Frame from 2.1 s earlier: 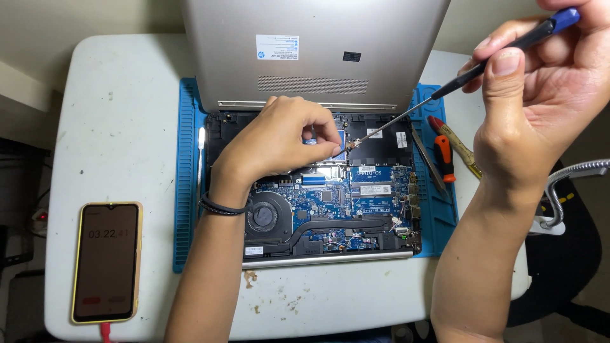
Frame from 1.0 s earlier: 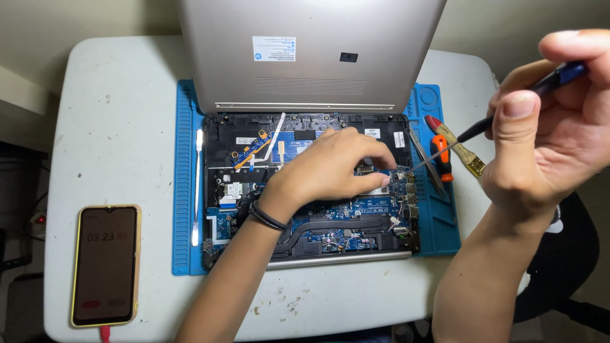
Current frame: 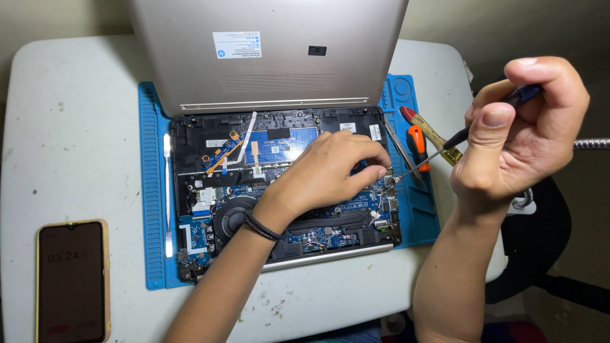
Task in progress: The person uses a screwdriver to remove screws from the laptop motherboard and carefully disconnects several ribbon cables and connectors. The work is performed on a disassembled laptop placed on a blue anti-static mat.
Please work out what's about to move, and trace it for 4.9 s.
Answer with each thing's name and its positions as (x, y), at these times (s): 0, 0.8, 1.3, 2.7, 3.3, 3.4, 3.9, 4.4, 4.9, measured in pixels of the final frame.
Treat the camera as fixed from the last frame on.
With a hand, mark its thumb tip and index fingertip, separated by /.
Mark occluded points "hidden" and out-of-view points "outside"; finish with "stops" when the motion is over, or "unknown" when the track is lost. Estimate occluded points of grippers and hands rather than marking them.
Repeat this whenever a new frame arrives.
long black screwdriver with blue cap: (457, 139) (461, 143) (446, 147) (473, 143) (464, 131) (462, 134) (461, 133) (487, 128) (418, 104)
small magnetic driver with screws clustered on its tip: hidden hidden hidden hidden hidden hidden hidden (360, 165) (289, 146)
left hand: (382, 170)/(384, 170) (399, 166)/(404, 167) (422, 158)/(442, 139) (446, 157)/(466, 134) (446, 156)/(453, 132) (440, 152)/(452, 125) (450, 152)/(447, 141) (347, 153)/(370, 141) (273, 153)/(286, 150)
right hand: (499, 100)/(514, 72) (509, 109)/(520, 82) (470, 128)/(496, 93) (515, 127)/(528, 110) (478, 127)/(503, 83) (495, 124)/(512, 81) (471, 132)/(510, 78) (546, 107)/(601, 71) (480, 79)/(507, 65)

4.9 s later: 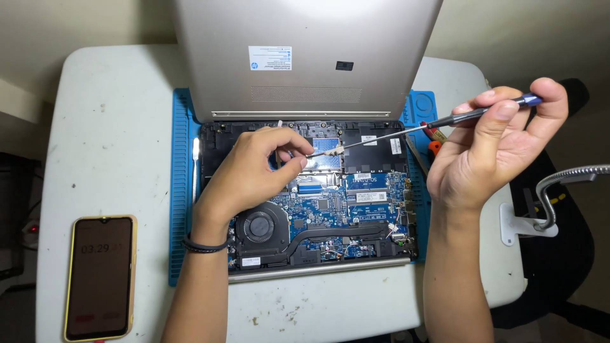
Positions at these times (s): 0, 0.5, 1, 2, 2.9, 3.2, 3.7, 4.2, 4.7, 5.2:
long black screwdriver with blue cap: (446, 121) (435, 121) (438, 124) (381, 159) (360, 162) stops
small magnetic driver with screws clustered on its tip: (315, 154) (325, 154) (316, 167) (268, 163) (238, 178) stops
left hand: (300, 160)/(312, 158) (319, 149)/(322, 150) (333, 171)/(339, 159) (289, 170)/(298, 162) (373, 205)/(385, 208) (379, 214)/(389, 215) (380, 219)/(393, 214) (378, 222)/(394, 213) (377, 212)/(391, 210) (343, 178)/(340, 176)
right hand: (508, 100)/(536, 87) (491, 99)/(509, 90) (494, 101)/(512, 89) (390, 162)/(389, 157) (412, 184)/(409, 192) (410, 192)/(410, 203) (407, 196)/(408, 206) (405, 196)/(407, 207) (411, 178)/(409, 181) (386, 166)/(381, 148)

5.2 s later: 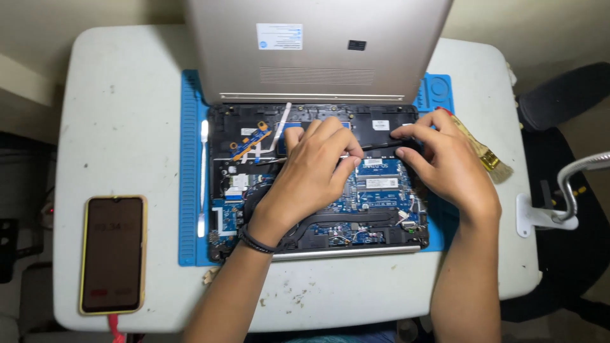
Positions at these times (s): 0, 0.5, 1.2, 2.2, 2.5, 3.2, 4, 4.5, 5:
long black screwdriver with blue cap: (372, 147) (382, 138) (395, 128) (344, 126) (394, 127) (393, 128) (336, 160) (356, 153) (345, 161)
small magnetic driver with screws clustered on its tip: (238, 160) (332, 151) (320, 146) (290, 145) (288, 153) (307, 148) (274, 166) (285, 165) (280, 168)
left hand: (355, 163)/(353, 161) (317, 150)/(330, 133) (308, 144)/(328, 137) (277, 154)/(291, 148) (253, 144)/(251, 128) (256, 141)/(271, 131) (236, 150)/(254, 150) (237, 154)/(260, 158) (234, 156)/(255, 158)
right hand: (401, 153)/(396, 134) (420, 127)/(412, 127) (457, 103)/(450, 110) (396, 108)/(400, 102) (459, 102)/(453, 107) (454, 104)/(447, 111) (397, 147)/(398, 139) (425, 137)/(420, 130) (410, 143)/(408, 138)

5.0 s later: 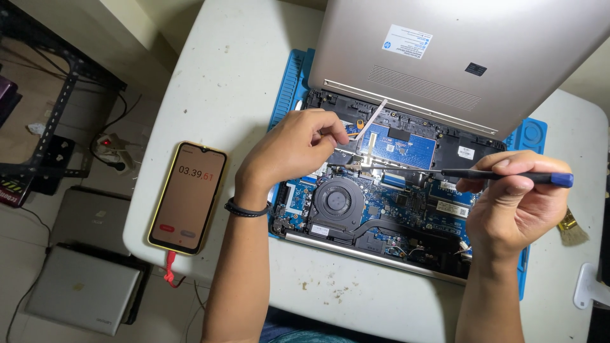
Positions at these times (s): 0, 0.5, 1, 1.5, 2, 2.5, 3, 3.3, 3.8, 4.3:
long black screwdriver with blue cap: (459, 173) (442, 173) (456, 166) (451, 163) (452, 162) (439, 167) (435, 172) (434, 173) (399, 163) (364, 125)
small magnetic driver with screws clustered on its tip: (334, 165) (323, 166) (325, 160) (327, 161) (327, 162) (321, 164) (319, 165) (318, 166) (347, 161) hidden
left hand: (325, 140)/(343, 148) (321, 133)/(343, 145) (297, 155)/(313, 158) (297, 156)/(305, 162) (299, 151)/(306, 162) (303, 147)/(310, 150) (307, 137)/(317, 140) (311, 136)/(319, 140) (357, 144)/(368, 146) (343, 142)/(365, 135)
right hand: (524, 175)/(513, 170) (501, 177)/(500, 170) (522, 167)/(518, 162) (513, 162)/(503, 159) (513, 160)/(502, 160) (497, 168)/(488, 161) (492, 175)/(491, 167) (492, 178)/(491, 170) (443, 152)/(421, 160) (364, 120)/(390, 82)

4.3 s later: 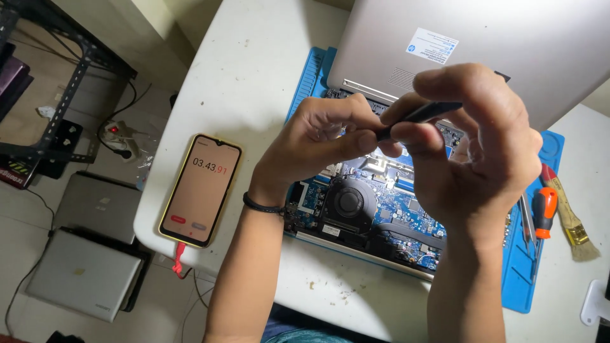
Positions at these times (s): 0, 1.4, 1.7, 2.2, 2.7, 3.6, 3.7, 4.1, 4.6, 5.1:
long black screwdriver with blue cap: (396, 127) (405, 93) (392, 89) (403, 101) (432, 107) (425, 137) (432, 136) (442, 136) (429, 141) (445, 141)
left hand: (371, 143)/(392, 137) (386, 126)/(390, 110) (381, 117)/(393, 115) (363, 103)/(386, 97) (348, 89)/(361, 62) (345, 92)/(359, 72) (345, 93)/(358, 74) (342, 92)/(357, 78) (347, 95)/(361, 85) (349, 95)/(364, 88)
right hand: (398, 122)/(429, 85) (387, 89)/(423, 69) (388, 112)/(408, 41) (432, 74)/(456, 40) (453, 88)/(508, 47) (441, 118)/(502, 111) (455, 116)/(514, 109) (467, 114)/(528, 107) (451, 123)/(510, 118) (433, 143)/(523, 123)

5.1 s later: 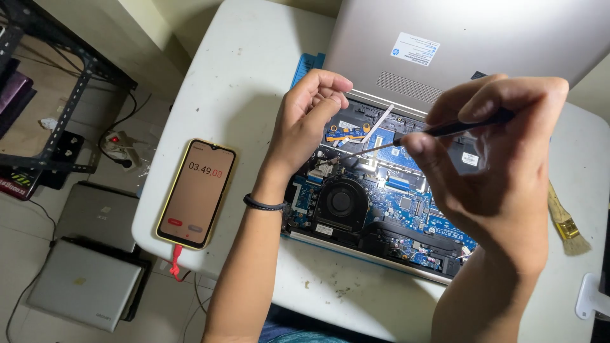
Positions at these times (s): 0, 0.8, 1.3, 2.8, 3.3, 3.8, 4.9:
long black screwdriver with blue cap: (419, 136) (452, 129) (544, 122) (461, 105) (462, 100) (462, 100) (441, 116)
small magnetic driver with screws clustered on its tip: hidden hidden (383, 148) (360, 115) (342, 115) (344, 115) (341, 122)
left hand: (336, 98)/(350, 91) (333, 100)/(348, 95) (367, 156)/(373, 152) (359, 116)/(365, 126) (361, 114)/(367, 124) (362, 114)/(369, 125) (356, 120)/(357, 132)
right hand: (409, 139)/(488, 117) (488, 98)/(548, 105) (601, 90)/(597, 102) (540, 108)/(480, 98) (324, 176)/(333, 156) (324, 165)/(332, 164) (322, 186)/(324, 185)

